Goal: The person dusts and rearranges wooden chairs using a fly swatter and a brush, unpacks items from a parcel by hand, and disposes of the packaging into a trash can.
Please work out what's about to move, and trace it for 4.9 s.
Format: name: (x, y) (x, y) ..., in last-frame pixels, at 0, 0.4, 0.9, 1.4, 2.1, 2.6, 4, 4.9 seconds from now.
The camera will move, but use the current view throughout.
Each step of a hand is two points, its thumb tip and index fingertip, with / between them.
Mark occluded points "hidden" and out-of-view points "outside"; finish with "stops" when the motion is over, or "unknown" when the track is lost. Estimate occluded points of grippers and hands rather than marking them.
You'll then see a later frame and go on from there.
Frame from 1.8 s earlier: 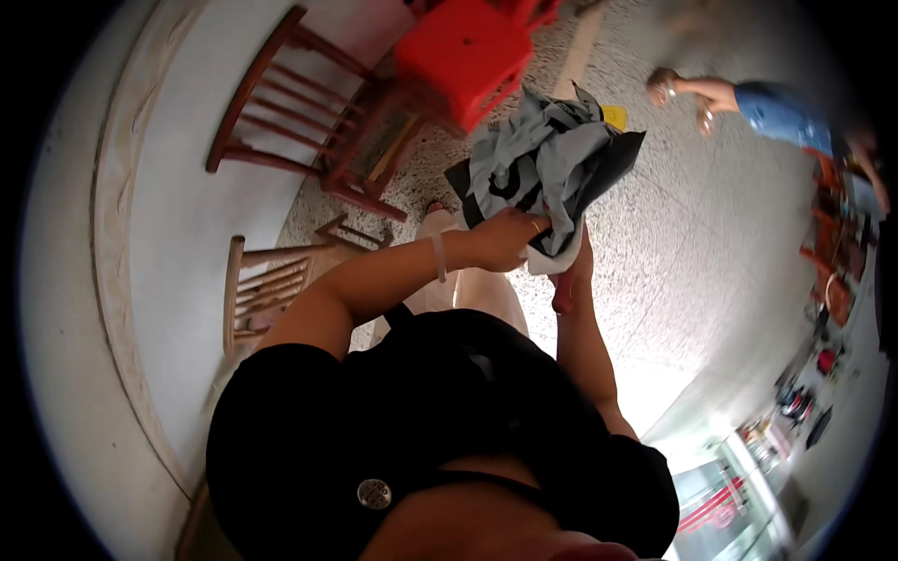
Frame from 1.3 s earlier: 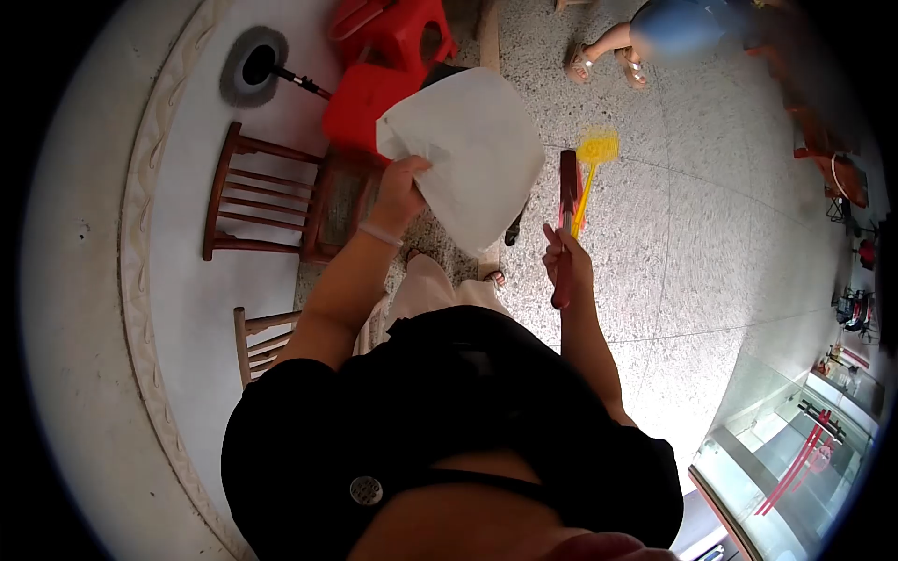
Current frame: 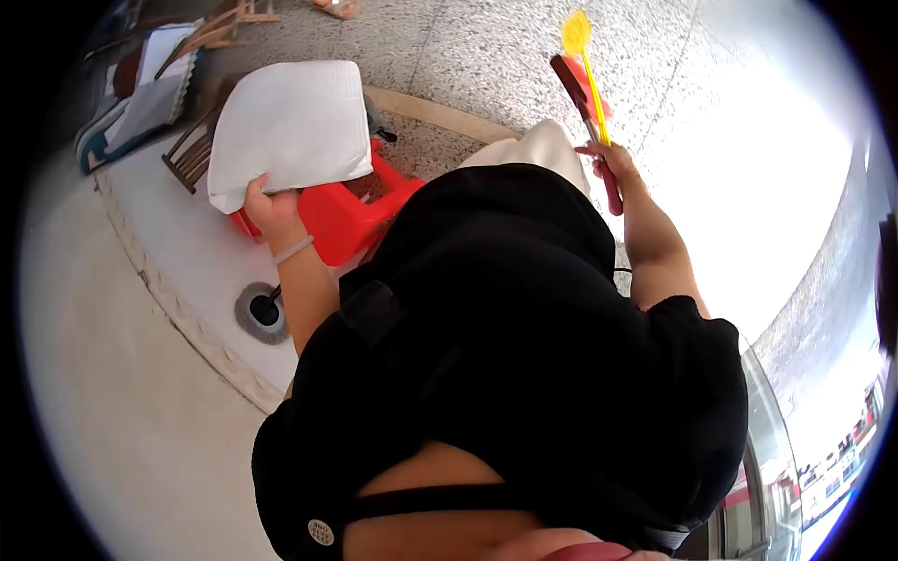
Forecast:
white and gray plastic packaging: (292, 129) (284, 173) (288, 204) (303, 138) outside hidden hidden hidden
yellow fly swatter: (588, 73) (583, 70) (538, 16) (550, 12) outside hidden hidden hidden
red hand brush: (588, 123) (591, 103) (568, 48) (593, 27) (703, 5) hidden hidden hidden
left hand: (264, 175)/(255, 158) (283, 210)/(278, 208) (293, 223)/(289, 219) (298, 142)/(292, 142) outside unknown
right hand: (591, 146)/(588, 148) (595, 143)/(593, 144) (588, 90)/(597, 97) (638, 40)/(647, 45) (693, 18)/(697, 20) unknown

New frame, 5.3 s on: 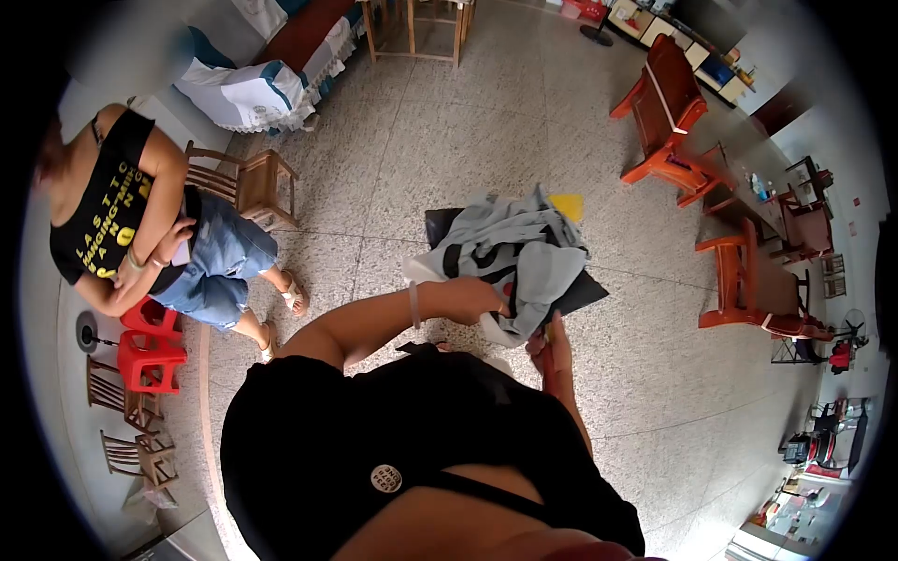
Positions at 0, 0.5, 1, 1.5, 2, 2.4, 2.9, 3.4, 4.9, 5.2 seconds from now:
white and gray plastic packaging: (514, 264) (545, 153) (551, 68) (566, 40) (556, 6) outside outside outside outside outside
yellow fly swatter: (565, 212) (571, 110) (550, 22) (572, 3) outside outside outside outside outside outside
red hand brush: (540, 353) (583, 229) (587, 108) (589, 59) outside outside outside (583, 4) outside outside
left hand: (483, 314)/(506, 314) (544, 162)/(559, 169) (550, 48)/(549, 42) (558, 24)/(558, 20) outside outside outside outside outside outside
right hand: (556, 315)/(543, 319) (571, 187)/(566, 184) (569, 88)/(567, 87) (579, 47)/(578, 47) (577, 9)/(574, 8) outside outside (582, 5)/(583, 7) outside outside

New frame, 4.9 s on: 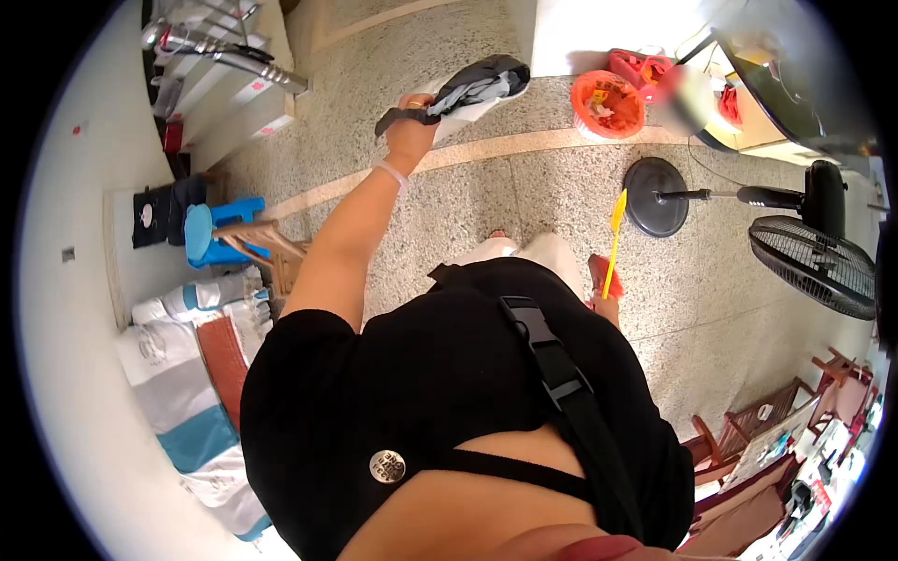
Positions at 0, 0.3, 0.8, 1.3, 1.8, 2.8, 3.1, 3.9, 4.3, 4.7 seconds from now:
white and gray plastic packaging: (470, 93) (519, 62) (575, 57) (589, 85) (574, 112) (613, 109) (615, 111) (615, 111) hidden hidden
yellow fly swatter: (615, 241) (612, 224) (663, 163) (636, 183) (627, 163) (633, 161) (628, 170) (559, 283) (449, 330) (453, 342)
red hand brush: (603, 280) (609, 263) (646, 199) (606, 196) (602, 167) (608, 154) (598, 164) (514, 285) (423, 302) (430, 308)
left hand: (438, 115)/(432, 101) (505, 62)/(502, 47) (592, 21)/(585, 16) (623, 54)/(616, 55) (606, 84)/(599, 80) (639, 96)/(641, 93) (591, 76)/(593, 76) (621, 149)/(616, 144) (634, 222)/(647, 231) (638, 294)/(639, 290)
right hand: (595, 292)/(592, 295) (600, 260)/(598, 260) (637, 206)/(637, 207) (597, 196)/(598, 198) (593, 165)/(592, 171) (598, 150)/(598, 156) (583, 156)/(585, 163) (504, 264)/(502, 262) (437, 283)/(437, 282) (441, 296)/(443, 296)

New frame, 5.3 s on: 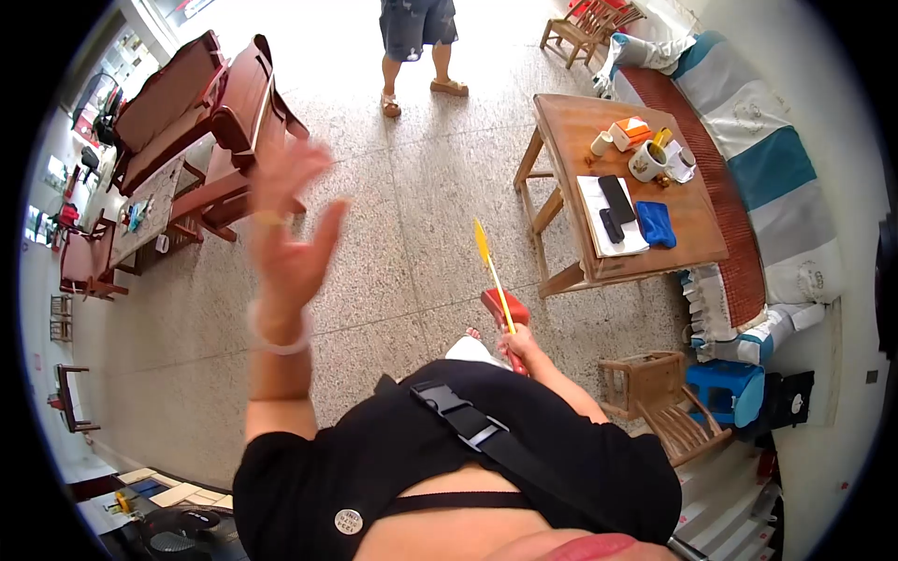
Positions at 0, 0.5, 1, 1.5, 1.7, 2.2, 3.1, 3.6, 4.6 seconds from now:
yellow fly swatter: (492, 272) (516, 211) (522, 167) (474, 110) (480, 92) (466, 24) outside (544, 26) (575, 20)
red hand brush: (507, 320) (526, 252) (528, 198) (492, 128) (497, 108) (452, 39) outside outside outside
left hand: (342, 197)/(333, 165) outside outside outside outside (405, 13)/(408, 17) outside outside outside
right hand: (503, 337)/(503, 331) (524, 268)/(524, 263) (523, 207)/(521, 209) (493, 142)/(492, 142) (493, 121)/(493, 118) (453, 38)/(452, 39) (489, 0)/(488, 2) (534, 29)/(533, 30) (566, 26)/(566, 29)

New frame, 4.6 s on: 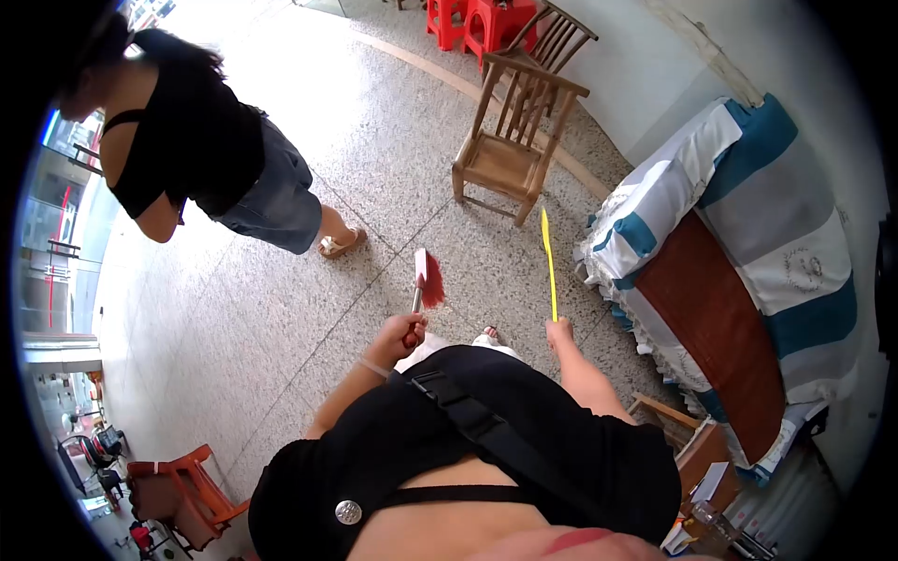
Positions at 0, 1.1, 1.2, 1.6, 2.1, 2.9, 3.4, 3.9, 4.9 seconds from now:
yellow fly swatter: (550, 264) (438, 87) (441, 69) (505, 27) (585, 46) (475, 54) (476, 2) outside outside
red hand brush: (422, 292) (382, 148) (388, 141) (400, 106) (406, 92) (365, 46) (374, 35) (362, 42) (366, 1)
light brown wooden chair: (514, 149) (514, 149) (514, 149) (514, 128) (534, 128) (522, 73) (522, 73) hidden hidden
left hand: (420, 316)/(420, 320) (378, 159)/(379, 162) (383, 152)/(385, 155) (401, 121)/(400, 123) (403, 105)/(403, 108) (367, 57)/(367, 58) (378, 43)/(378, 43) (369, 46)/(369, 46) (367, 4)/(367, 4)
right hand: (550, 323)/(551, 325) (473, 137)/(484, 143) (487, 107)/(494, 113) (531, 62)/(535, 64) (578, 82)/(584, 93) (471, 84)/(474, 90) (479, 16)/(480, 18) outside outside

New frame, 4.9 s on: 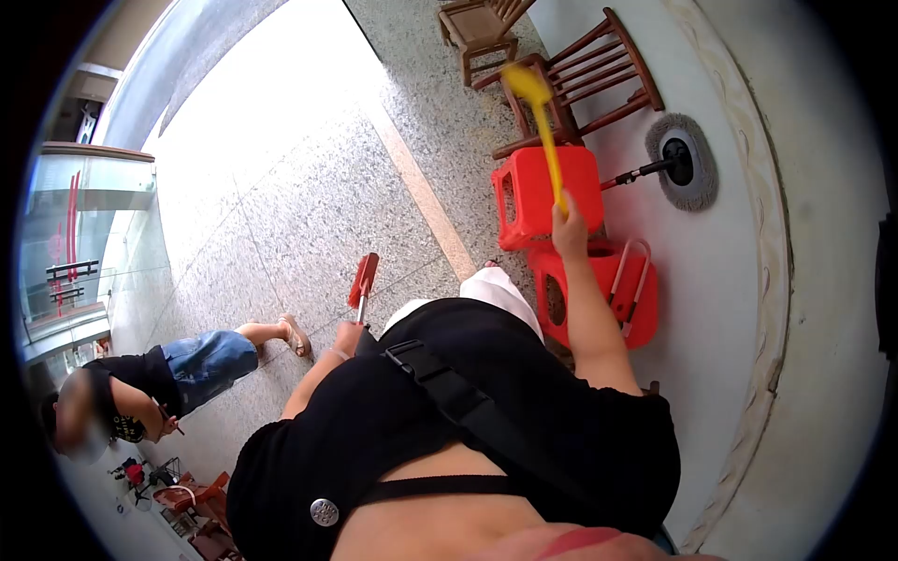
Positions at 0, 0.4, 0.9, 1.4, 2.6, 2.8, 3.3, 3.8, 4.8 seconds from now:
yellow fly swatter: (544, 135) (561, 156) (514, 92) (354, 57) (520, 112) (500, 106) (513, 91) (507, 85) (407, 61)
red hand brush: (363, 292) (364, 222) (324, 132) (369, 80) (406, 81) (389, 90) (384, 91) (388, 89) (416, 59)
left hand: (364, 329)/(364, 333) (365, 259)/(362, 262) (321, 160)/(315, 162) (369, 92)/(375, 99) (407, 94)/(409, 98) (395, 103)/(397, 107) (391, 104)/(392, 109) (391, 104)/(393, 107) (415, 73)/(415, 76)
right hand: (558, 205)/(566, 190) (557, 203)/(565, 197) (510, 125)/(514, 125) (368, 94)/(366, 98) (520, 121)/(518, 124) (502, 107)/(505, 111) (519, 98)/(518, 102) (504, 108)/(503, 108) (565, 50)/(572, 49)

